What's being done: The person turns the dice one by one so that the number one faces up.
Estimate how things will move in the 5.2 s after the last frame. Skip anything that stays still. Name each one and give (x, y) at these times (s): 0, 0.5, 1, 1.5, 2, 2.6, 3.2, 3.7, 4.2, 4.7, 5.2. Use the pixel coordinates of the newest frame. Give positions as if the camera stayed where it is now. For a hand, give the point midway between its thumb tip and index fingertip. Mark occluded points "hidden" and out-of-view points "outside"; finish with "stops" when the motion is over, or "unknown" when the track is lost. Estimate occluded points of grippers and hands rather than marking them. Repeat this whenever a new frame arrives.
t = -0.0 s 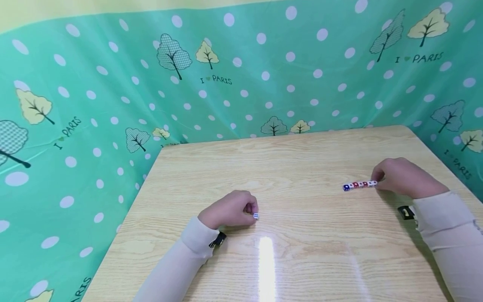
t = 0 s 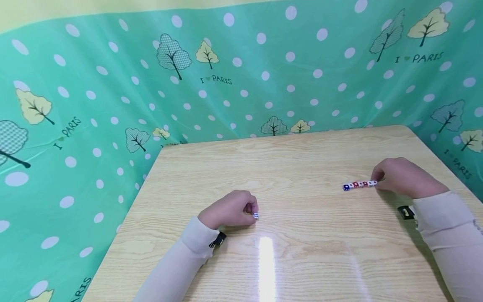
small white die: (256, 216) (257, 212) (256, 213) (258, 215) (258, 215) (258, 216) (256, 214) (256, 213) (255, 214) (255, 215) (264, 211)
left hand: (252, 220) (251, 216) (252, 216) (254, 217) (255, 218) (254, 220) (252, 218) (251, 217) (252, 218) (252, 218) (261, 217)

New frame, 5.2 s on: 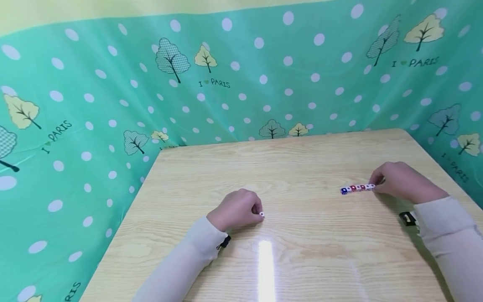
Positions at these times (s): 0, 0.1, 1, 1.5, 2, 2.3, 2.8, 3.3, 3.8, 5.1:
small white die: (262, 214) (266, 213) (318, 195) (336, 191) (341, 191) (341, 190) hidden hidden hidden hidden
left hand: (258, 219) (263, 219) (316, 199) (333, 196) (337, 196) (337, 197) (346, 195) (350, 194) (350, 197) unknown
right hand: (373, 191) (373, 190) (373, 191) (373, 190) (373, 190) (373, 191) (365, 189) stops

